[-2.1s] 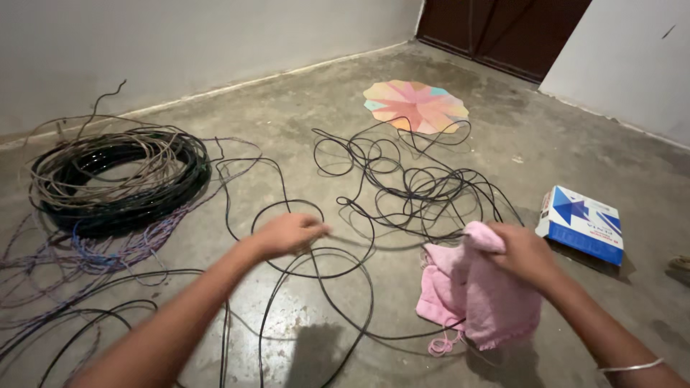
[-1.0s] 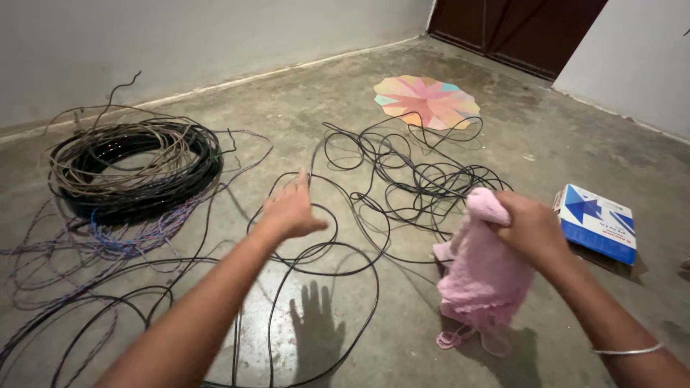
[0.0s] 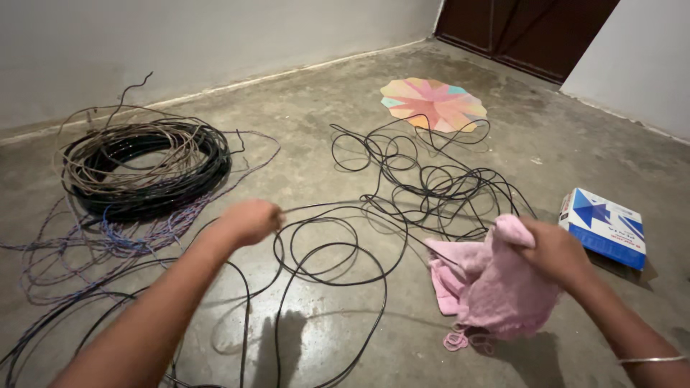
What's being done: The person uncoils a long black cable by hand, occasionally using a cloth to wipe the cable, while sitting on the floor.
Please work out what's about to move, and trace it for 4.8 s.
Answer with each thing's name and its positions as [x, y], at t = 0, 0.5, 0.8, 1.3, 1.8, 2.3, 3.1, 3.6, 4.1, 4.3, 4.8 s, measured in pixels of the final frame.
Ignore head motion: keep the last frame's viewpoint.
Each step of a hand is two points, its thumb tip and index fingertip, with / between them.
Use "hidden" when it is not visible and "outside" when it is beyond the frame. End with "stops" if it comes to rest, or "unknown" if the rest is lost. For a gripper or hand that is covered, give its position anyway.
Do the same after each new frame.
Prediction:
long black cable: [410, 205] [411, 212] [409, 215] [403, 220] [402, 220] [399, 215] [410, 208] [408, 212] [420, 221] [417, 195] [427, 203]
pink cloth: [496, 282] [446, 275] [484, 283] [446, 286] [464, 285] [423, 283] [480, 279] [484, 279] [491, 283] [450, 277] [495, 276]
left hand: [285, 220]/[278, 219] [397, 224]/[391, 223] [326, 213]/[325, 216] [387, 235]/[377, 230] [310, 214]/[295, 218] [397, 235]/[381, 240] [398, 240]/[393, 179] [373, 211]/[370, 212] [402, 238]/[394, 230] [434, 228]/[424, 230] [404, 198]/[389, 204]
right hand: [516, 249]/[511, 223] [457, 236]/[448, 215] [497, 250]/[491, 230] [436, 250]/[433, 228] [476, 255]/[472, 237] [432, 248]/[425, 226] [487, 250]/[473, 226] [514, 249]/[503, 226] [495, 243]/[481, 220] [467, 245]/[452, 216] [511, 240]/[511, 218]

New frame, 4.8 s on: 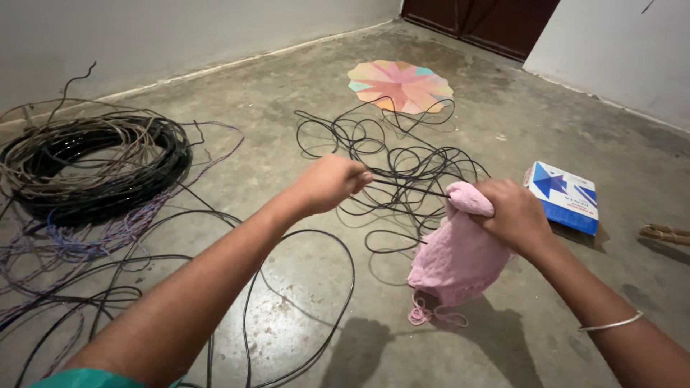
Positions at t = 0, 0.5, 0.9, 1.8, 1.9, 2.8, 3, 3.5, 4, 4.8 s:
long black cable: [394, 183] [394, 179] [394, 184] [375, 168] [373, 167] [404, 202] [404, 183] [395, 200] [403, 190] [390, 186]
pink cloth: [461, 250] [439, 261] [475, 272] [469, 245] [432, 252] [470, 297] [444, 277] [449, 274] [424, 279] [476, 279]
left hand: [370, 179]/[356, 186] [405, 218]/[393, 223] [447, 231]/[439, 246] [441, 189]/[442, 187] [449, 196]/[449, 195] [389, 225]/[380, 226] [424, 236]/[411, 238] [356, 203]/[342, 213] [396, 228]/[391, 227] [321, 206]/[313, 216]
right hand: [475, 214]/[474, 193] [446, 229]/[443, 203] [483, 240]/[481, 216] [514, 196]/[509, 182] [471, 211]/[477, 174] [474, 257]/[464, 230] [438, 243]/[430, 219] [457, 242]/[450, 222] [424, 243]/[411, 219] [484, 239]/[477, 213]

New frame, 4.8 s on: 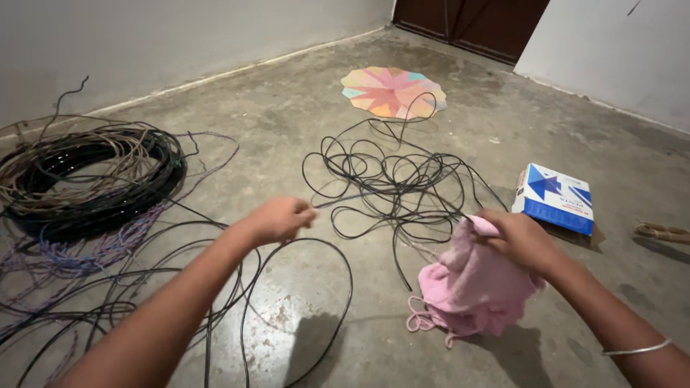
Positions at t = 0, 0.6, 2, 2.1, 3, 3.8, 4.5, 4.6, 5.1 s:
long black cable: [386, 192] [395, 193] [421, 210] [429, 214] [434, 203] [438, 193] [436, 202] [429, 209] [439, 218]
pink cloth: [474, 282] [443, 274] [475, 297] [495, 293] [495, 261] [474, 254] [543, 235] [555, 239] [541, 329]
left hand: [318, 213]/[310, 223] [386, 214]/[369, 218] [358, 190]/[355, 204] [348, 193]/[342, 208] [362, 185]/[350, 197] [432, 190]/[419, 196] [408, 190]/[403, 196] [389, 183]/[389, 193] [406, 181]/[405, 190]
right hand: [481, 242]/[472, 217] [446, 243]/[433, 217] [490, 259]/[486, 242] [503, 247]/[499, 230] [489, 220]/[483, 200] [464, 209]/[456, 187] [595, 188]/[613, 181] [623, 197]/[640, 192] [472, 250]/[476, 216]

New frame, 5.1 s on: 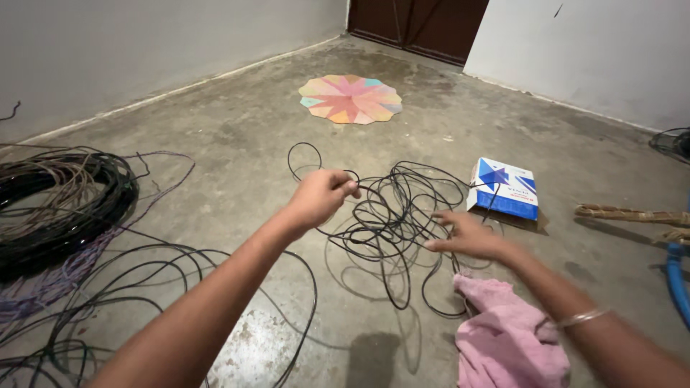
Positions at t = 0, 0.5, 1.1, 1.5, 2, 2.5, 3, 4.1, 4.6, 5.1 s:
long black cable: [390, 221] [418, 186] [384, 205] [378, 207] [383, 199] [389, 193] [382, 207] [382, 209] [377, 208] [375, 204]
left hand: [355, 186]/[356, 195] [339, 191]/[341, 203] [336, 201]/[343, 201] [344, 195]/[353, 196] [347, 190]/[357, 189] [349, 202]/[356, 204] [344, 203]/[352, 209] [333, 199]/[336, 206] [338, 199]/[346, 191] [344, 172]/[357, 174]
right hand: [429, 248]/[432, 214] [481, 160]/[475, 158] [408, 197]/[398, 185] [387, 206]/[384, 208] [379, 215]/[365, 224] [418, 169]/[432, 147] [407, 188]/[394, 161] [455, 173]/[452, 185] [424, 150]/[409, 159] [375, 247]/[374, 238]

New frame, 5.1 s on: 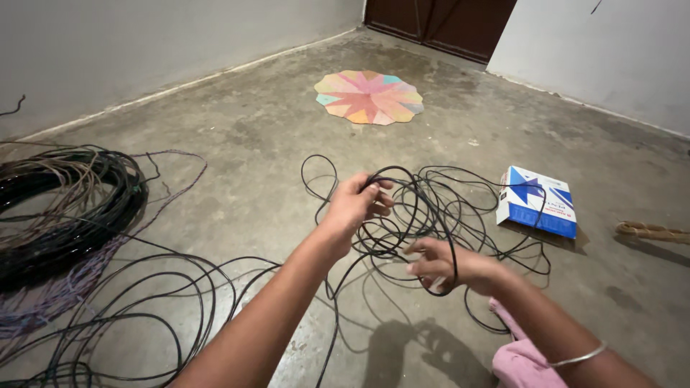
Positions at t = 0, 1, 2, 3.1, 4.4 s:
long black cable: [408, 221] [405, 223] [415, 230] [422, 243] [439, 238]
left hand: [375, 185]/[389, 187] [360, 211]/[366, 186] [415, 198]/[391, 154] [378, 225]/[390, 216] [390, 225]/[389, 228]
right hand: [408, 269]/[404, 257] [447, 190]/[448, 194] [463, 173]/[442, 177] [566, 293]/[572, 291] [622, 257]/[604, 261]

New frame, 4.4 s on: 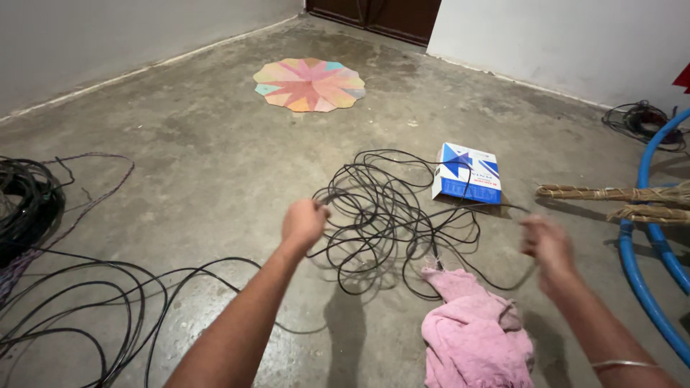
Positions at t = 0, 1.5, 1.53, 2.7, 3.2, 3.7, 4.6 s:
long black cable: [375, 218] [382, 210] [383, 213] [363, 251] [358, 239] [326, 255] [318, 272]
left hand: [326, 210]/[327, 213] [310, 209]/[307, 212] [308, 209]/[304, 212] [304, 228]/[300, 229] [281, 223]/[275, 225] [199, 210]/[194, 210] [251, 208]/[243, 209]
right hand: [533, 219]/[520, 224] [473, 157]/[471, 160] [495, 154]/[492, 157] [394, 240]/[394, 233] [498, 159]/[493, 163] [580, 237]/[591, 228] [334, 287]/[346, 292]

